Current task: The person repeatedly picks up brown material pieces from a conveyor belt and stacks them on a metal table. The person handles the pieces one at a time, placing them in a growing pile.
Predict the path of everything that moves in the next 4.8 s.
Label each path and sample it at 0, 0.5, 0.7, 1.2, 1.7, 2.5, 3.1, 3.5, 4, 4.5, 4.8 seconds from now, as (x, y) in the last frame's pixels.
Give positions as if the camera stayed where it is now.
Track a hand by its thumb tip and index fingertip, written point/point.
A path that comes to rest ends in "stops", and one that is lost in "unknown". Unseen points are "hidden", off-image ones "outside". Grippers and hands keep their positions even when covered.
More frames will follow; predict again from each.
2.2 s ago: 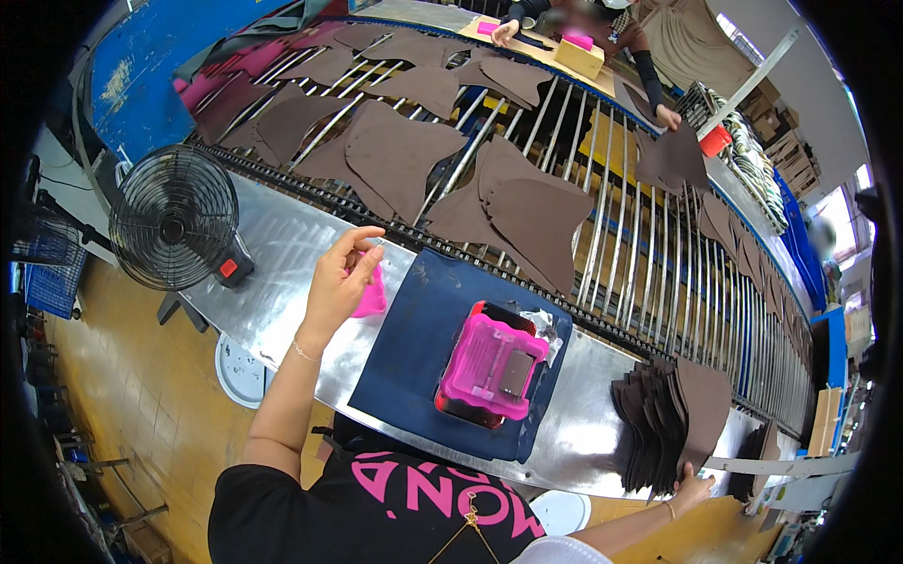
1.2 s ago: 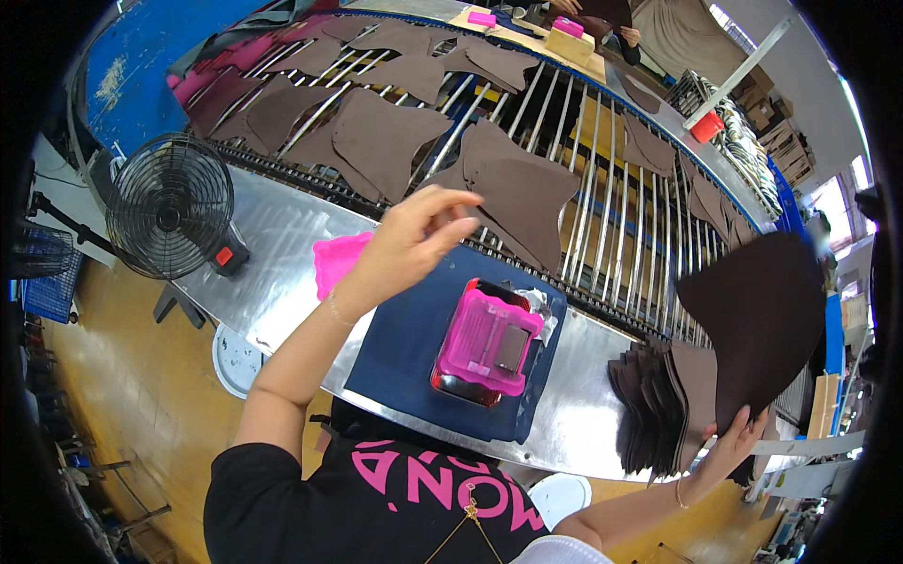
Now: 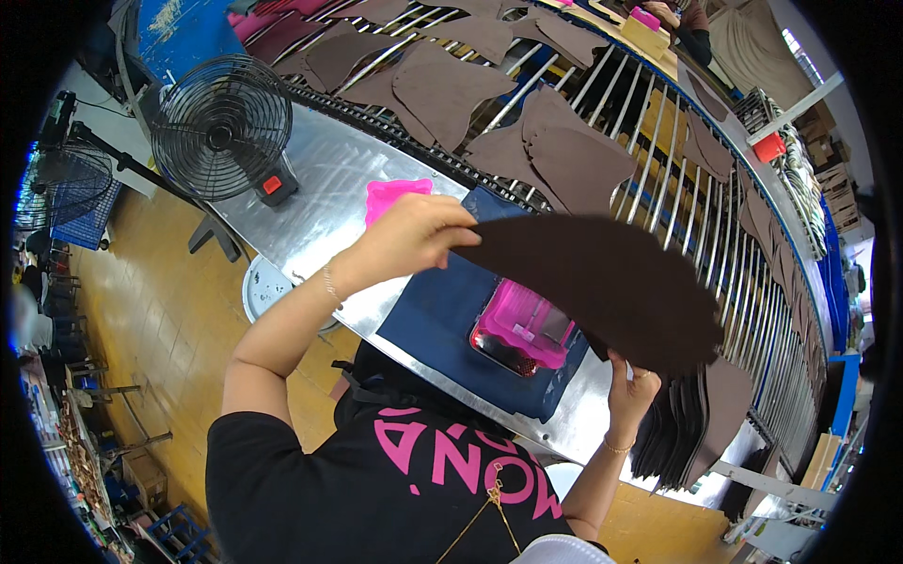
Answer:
brown material piece: (614, 282) (699, 392) (731, 324) (665, 230) (649, 231) (649, 231) (649, 231) (649, 231) (649, 231) (649, 231) hidden
brown material piece: (724, 402) (724, 402) (724, 402) (724, 402) (724, 402) (761, 377) (620, 178) (580, 279) (667, 413) (714, 250) (646, 213)
left hand: (471, 245)/(470, 237) (587, 336)/(588, 331) (613, 294)/(625, 275) (432, 186)/(436, 155) (432, 180)/(437, 150) (506, 212)/(520, 182) (407, 137)/(414, 127) (444, 212)/(448, 209) (569, 332)/(579, 330) (623, 168)/(630, 124) (447, 148)/(446, 112)
right hand: (610, 355)/(616, 348) (694, 437)/(689, 438) (722, 404)/(725, 395) (695, 285)/(696, 282) (716, 306)/(721, 304) (748, 444)/(754, 443) (582, 311)/(595, 302) (600, 348)/(600, 339) (660, 453)/(663, 451) (728, 309)/(729, 304) (665, 248)/(668, 246)

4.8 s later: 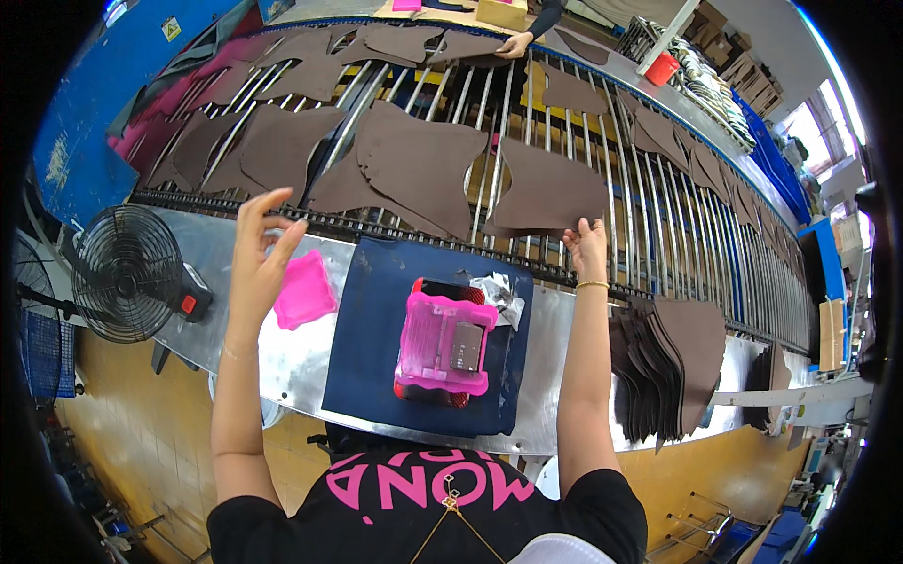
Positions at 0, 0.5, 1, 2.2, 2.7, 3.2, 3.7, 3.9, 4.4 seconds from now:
brown material piece: (547, 190) (520, 193) stops
brown material piece: (694, 345) (694, 345) (695, 345) (698, 340) (681, 205) (459, 206) (559, 346) (594, 389) (644, 278)
left hand: (302, 227)/(291, 192) (316, 236)/(304, 195) (341, 237)/(336, 195) (358, 263)/(346, 215) (430, 282)/(410, 205) (251, 270)/(254, 260) (404, 319)/(405, 312) (478, 354)/(481, 346) (684, 217)/(676, 215)
right hand: (581, 216)/(584, 212) (673, 300)/(672, 299) (688, 403)/(695, 416) (700, 389)/(701, 404) (705, 335)/(707, 321) (481, 332)/(485, 323) (564, 382)/(570, 374) (617, 413)/(619, 409) (685, 350)/(689, 337)

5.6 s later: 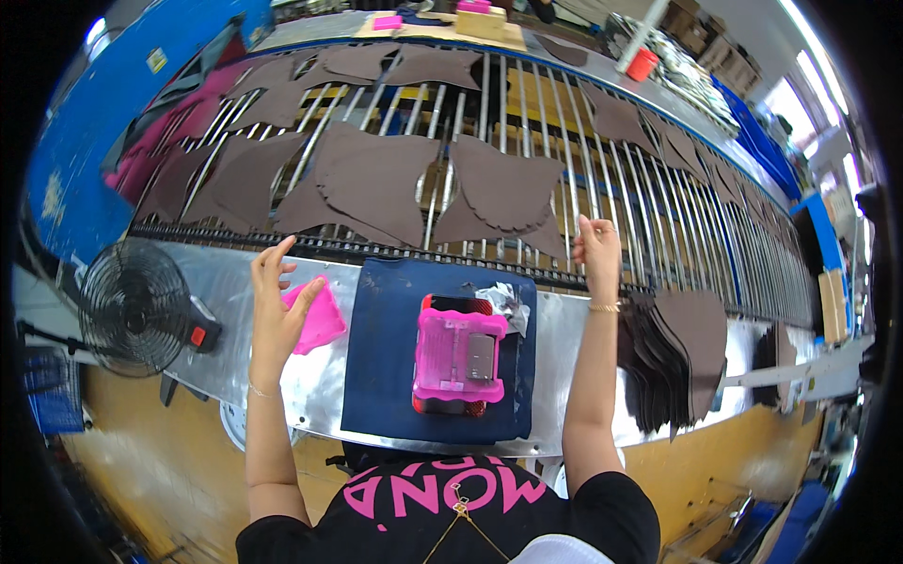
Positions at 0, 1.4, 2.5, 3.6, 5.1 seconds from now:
brown material piece: (694, 336) (571, 203) (605, 359) (348, 76) (425, 64)
left hand: (319, 284)/(291, 239) (396, 268)/(394, 240) (470, 347)/(471, 339) (303, 274)/(305, 267) (285, 266)/(281, 246)
right hand: (581, 215)/(585, 226) (641, 302)/(635, 287) (622, 380)/(626, 372) (389, 87)/(388, 87) (689, 387)/(700, 398)

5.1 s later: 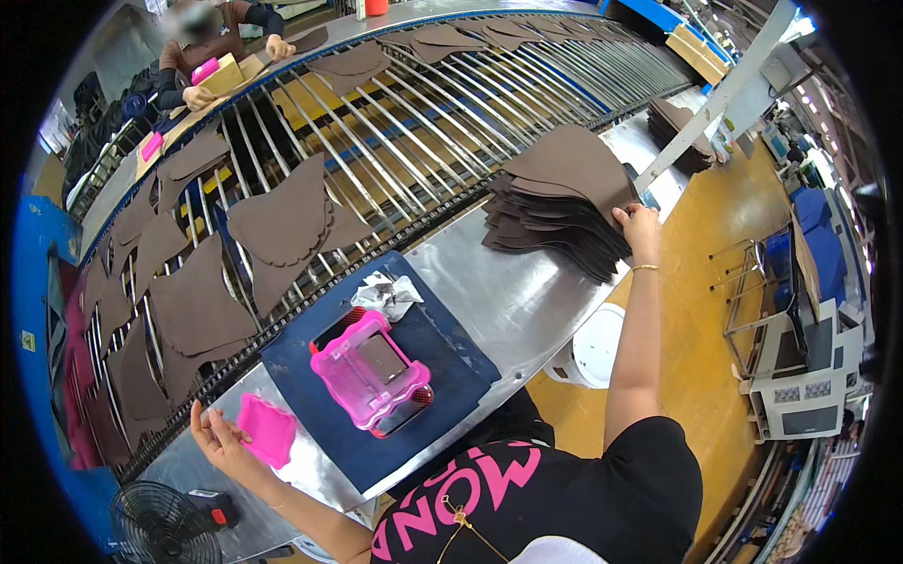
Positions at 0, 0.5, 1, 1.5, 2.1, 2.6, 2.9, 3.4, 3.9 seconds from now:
brown material piece: (576, 166) (561, 116) (250, 260) (334, 292) (558, 171) (301, 170) (289, 213) (285, 222) hidden
brown material piece: hidden (558, 181) (558, 181) (558, 181) (558, 181) (558, 181) (566, 164) (579, 156) (378, 149)
left hand: (210, 413)/(198, 400) (236, 378)/(218, 362) (201, 413)/(206, 410) (265, 426)/(265, 426) (463, 284)/(423, 250) (262, 211)/(252, 195) (262, 248)/(254, 238) (256, 251)/(235, 245) (261, 291)/(262, 271)
right hand: (613, 210)/(632, 211) (612, 153)/(609, 157) (382, 307)/(375, 285) (434, 308)/(428, 299) (619, 203)/(617, 201) (631, 182)/(636, 175) (622, 201)/(640, 197) (631, 194)/(641, 185) (488, 200)/(470, 180)

